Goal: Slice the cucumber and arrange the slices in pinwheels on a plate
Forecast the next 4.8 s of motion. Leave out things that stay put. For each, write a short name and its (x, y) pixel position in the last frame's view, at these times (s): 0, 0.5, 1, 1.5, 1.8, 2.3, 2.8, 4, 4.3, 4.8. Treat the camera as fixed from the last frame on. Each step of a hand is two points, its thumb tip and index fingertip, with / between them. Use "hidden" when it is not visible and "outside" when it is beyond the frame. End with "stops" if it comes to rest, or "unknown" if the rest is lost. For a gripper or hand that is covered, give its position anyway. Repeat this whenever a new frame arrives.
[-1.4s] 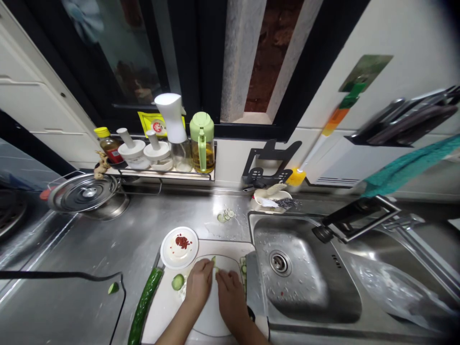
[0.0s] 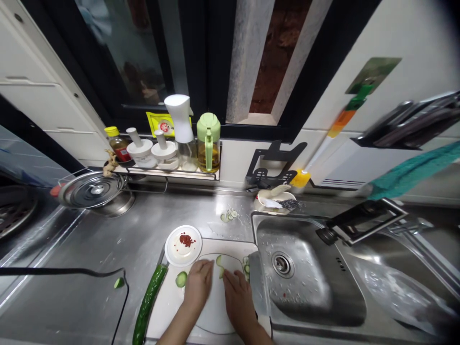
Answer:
thin cucumber slice: hidden hidden (182, 279) (201, 293) (211, 288) (216, 289) (220, 272) (220, 267) stops
left hand: (209, 266)/(215, 263) (178, 283)/(179, 273) (178, 283)/(180, 277) (201, 287)/(199, 291) (210, 281)/(209, 290) (216, 283)/(214, 280) (214, 274)/(214, 273) (212, 268)/(215, 266) (212, 268)/(213, 264) (200, 269)/(200, 265)
right hand: (233, 289)/(221, 275) (234, 297)/(223, 283) (232, 301)/(222, 287) (214, 292)/(209, 283) (216, 286)/(215, 289) (222, 292)/(220, 294) (228, 269)/(226, 271) (225, 259)/(225, 264) (225, 259)/(225, 263) (234, 270)/(231, 276)

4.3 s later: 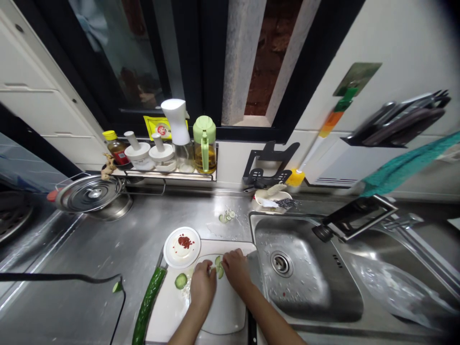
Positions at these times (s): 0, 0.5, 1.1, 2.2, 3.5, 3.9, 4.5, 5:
thin cucumber slice: hidden hidden (181, 280) (184, 281) (223, 300) (233, 293) (235, 291) (236, 291)
left hand: (211, 268)/(212, 264) (199, 270)/(199, 265) (178, 284)/(178, 277) (180, 285)/(181, 287) (224, 294)/(222, 290) (225, 296)/(228, 296) (227, 292)/(231, 294) (228, 293)/(231, 292)
right hand: (224, 259)/(224, 263) (233, 270)/(230, 275) (232, 300)/(229, 306) (226, 302)/(223, 308) (231, 299)/(226, 301) (242, 289)/(238, 293) (244, 283)/(241, 286) (246, 284)/(243, 286)

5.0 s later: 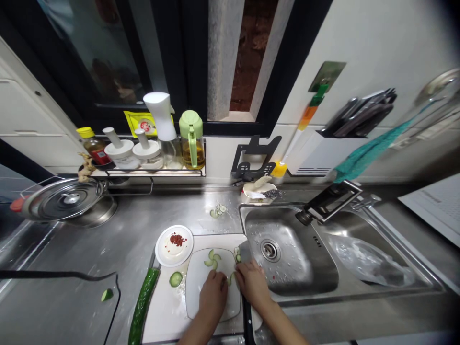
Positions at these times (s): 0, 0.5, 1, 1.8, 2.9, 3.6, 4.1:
thin cucumber slice: hidden hidden hidden (180, 275) (185, 281) (223, 305) (229, 282)
left hand: (223, 283)/(226, 281) (223, 282)/(226, 284) (222, 283)/(225, 284) (181, 277)/(182, 272) (185, 279)/(181, 285) (225, 294)/(221, 300) (223, 280)/(224, 279)
right hand: (239, 271)/(237, 274) (246, 298)/(234, 280) (245, 296)/(234, 278) (236, 297)/(228, 288) (219, 296)/(213, 293) (226, 304)/(224, 310) (238, 290)/(234, 293)

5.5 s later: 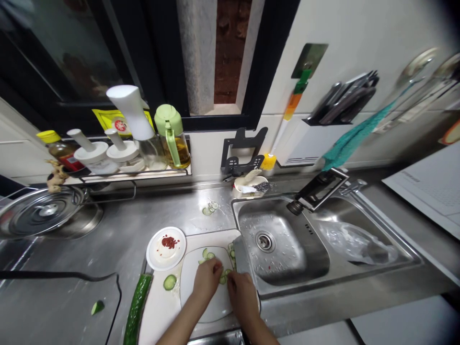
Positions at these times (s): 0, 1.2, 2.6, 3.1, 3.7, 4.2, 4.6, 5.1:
thin cucumber slice: (224, 277) (225, 278) (227, 303) (227, 283) (224, 276) stops
left hand: (218, 269)/(222, 270) (217, 289)/(225, 279) (223, 285)/(223, 300) (220, 280)/(221, 278) (217, 268)/(222, 271) (220, 267)/(224, 270) (219, 266)/(221, 268) (217, 264)/(220, 269)
right hand: (233, 280)/(227, 278) (240, 299)/(228, 295) (239, 305)/(233, 306) (235, 288)/(231, 287) (230, 278)/(227, 281) (231, 277)/(227, 282) (231, 278)/(227, 281) (235, 283)/(231, 286)

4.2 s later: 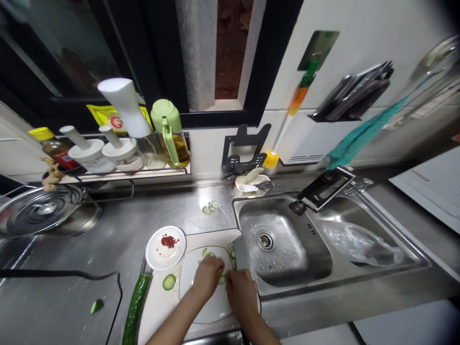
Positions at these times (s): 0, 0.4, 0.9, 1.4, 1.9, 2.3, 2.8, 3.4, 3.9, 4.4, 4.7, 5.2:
thin cucumber slice: hidden hidden hidden (169, 280) (167, 282) (168, 284) (191, 303) (198, 305) (204, 306) (203, 313) (203, 307) (203, 307)
left hand: (220, 267)/(224, 270) (219, 267)/(221, 269) (217, 265)/(220, 270) (169, 280)/(171, 273) (165, 283)/(168, 282) (167, 284)/(168, 290) (194, 294)/(191, 298) (200, 294)/(199, 289) (201, 295)/(204, 295) (200, 293)/(202, 294) (200, 305)/(203, 310) (201, 306)/(207, 307)
right hand: (231, 278)/(227, 282) (231, 279)/(227, 282) (236, 284)/(231, 287) (229, 297)/(225, 300) (223, 304)/(218, 307) (216, 304)/(211, 307) (200, 295)/(198, 301) (211, 303)/(207, 304) (217, 305)/(212, 308) (218, 314)/(211, 317) (218, 333)/(204, 314) (219, 336)/(204, 317)

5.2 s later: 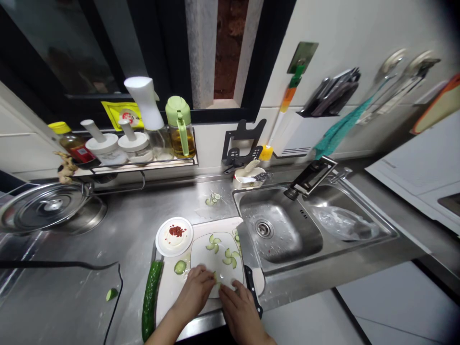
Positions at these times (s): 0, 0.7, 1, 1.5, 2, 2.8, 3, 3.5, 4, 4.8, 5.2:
thin cucumber slice: hidden hidden (181, 266) (181, 266) (182, 267) (210, 274) (214, 276) (216, 276) (217, 280) stops
left hand: (213, 283)/(219, 284) (210, 280)/(217, 278) (179, 270)/(182, 262) (178, 271)/(180, 264) (179, 272)/(179, 274) (207, 264)/(207, 273) (214, 267)/(210, 274) (213, 280)/(211, 278) (210, 289)/(215, 286) (210, 289)/(214, 287) (210, 288)/(214, 289)
right hand: (232, 307)/(217, 292) (232, 307)/(220, 289) (238, 297)/(231, 285) (236, 301)/(227, 289) (232, 297)/(222, 289) (217, 271)/(216, 275) (218, 272)/(217, 275) (227, 274)/(222, 274) (226, 273)/(222, 277) (223, 272)/(221, 276) (222, 272)/(222, 276)

